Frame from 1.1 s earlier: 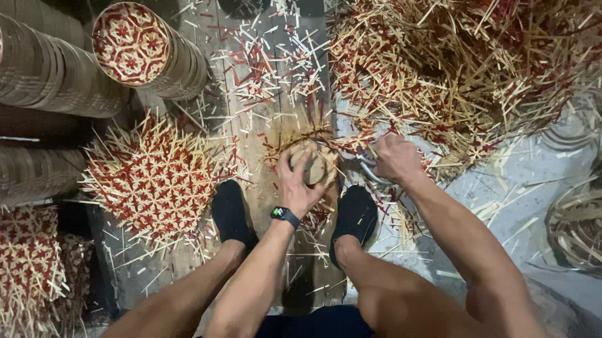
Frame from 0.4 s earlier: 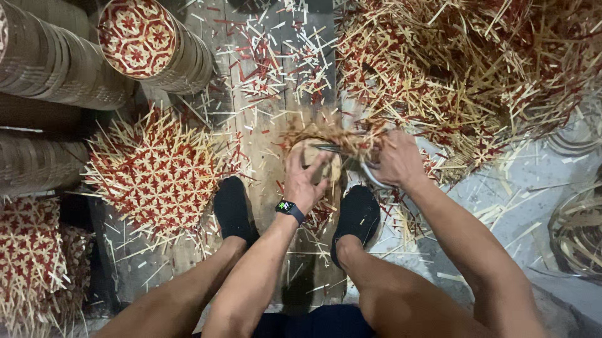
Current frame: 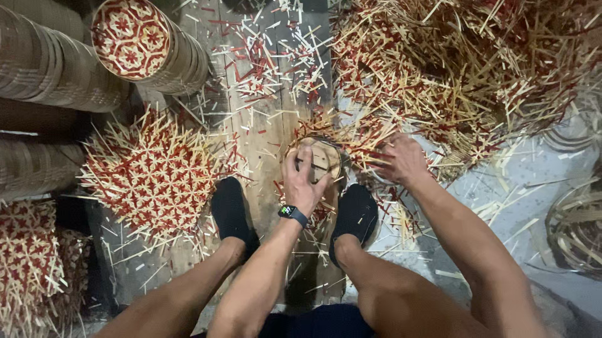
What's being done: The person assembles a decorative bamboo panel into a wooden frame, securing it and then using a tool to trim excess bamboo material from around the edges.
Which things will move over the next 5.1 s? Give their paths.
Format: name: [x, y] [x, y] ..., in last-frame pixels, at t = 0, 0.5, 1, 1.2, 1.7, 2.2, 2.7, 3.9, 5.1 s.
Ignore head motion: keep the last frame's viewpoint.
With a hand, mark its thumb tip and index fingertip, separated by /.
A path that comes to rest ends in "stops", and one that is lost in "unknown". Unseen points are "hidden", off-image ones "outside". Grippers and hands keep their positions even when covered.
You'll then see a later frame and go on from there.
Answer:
metal scissors: [362, 156] [357, 153] [360, 155] [364, 156] [364, 158] [419, 135] stops
round wooden mold: [315, 161] [316, 164] [317, 167] [315, 167] [314, 167] [315, 174] [320, 176] [319, 173] [382, 165]
round framed woven bamboo tray: [314, 162] [315, 164] [317, 166] [315, 168] [313, 167] [315, 171] [321, 174] [320, 177] [293, 172]
bunch of bamboo offcuts: [352, 139] [369, 147] [385, 157] [388, 159] [387, 156] hidden hidden hidden hidden
left hand: [327, 178]/[310, 149] [327, 181]/[325, 150] [326, 182]/[319, 152] [321, 184]/[317, 150] [320, 188]/[321, 150] [307, 142]/[302, 144] [315, 141]/[308, 141] [307, 191]/[310, 190] [261, 148]/[268, 163]
right hand: [376, 169]/[392, 155] [374, 154]/[381, 157] [377, 155]/[381, 157] [384, 152]/[387, 155] [387, 153]/[389, 154] [384, 165]/[394, 156] [340, 160]/[341, 163] [335, 191]/[336, 191] [368, 175]/[394, 158]

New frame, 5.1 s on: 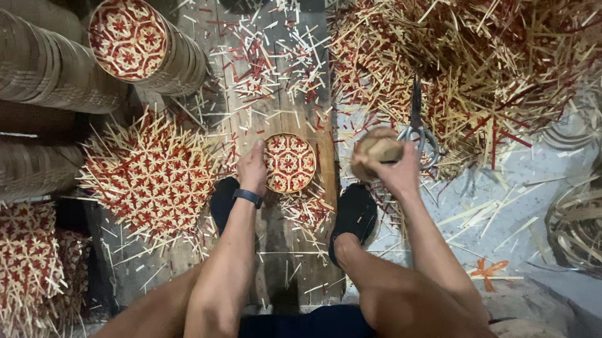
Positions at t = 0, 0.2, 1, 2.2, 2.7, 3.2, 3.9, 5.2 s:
round wooden mold: [376, 155] [391, 172] [393, 177] [388, 173] [387, 173] [313, 153] [299, 143] hidden
round framed woven bamboo tray: [289, 163] [291, 160] [294, 167] [122, 25] [132, 22] stops
untrimmed red and cream woven panel: [150, 178] [150, 178] [150, 178] [150, 178] [150, 178] [150, 178] [135, 158] [300, 149]
left hand: [258, 142]/[265, 157] [259, 141]/[268, 148] [278, 145]/[274, 139] [156, 81]/[151, 54] [166, 71]/[156, 50] [287, 147]/[283, 139] [169, 170]/[168, 164] [268, 158]/[260, 154]
right hand: [362, 165]/[388, 149] [377, 181]/[412, 160] [378, 185]/[411, 166] [374, 180]/[408, 164] [372, 177]/[406, 160] [340, 144]/[336, 159] [335, 161]/[331, 167] [333, 153]/[345, 139]

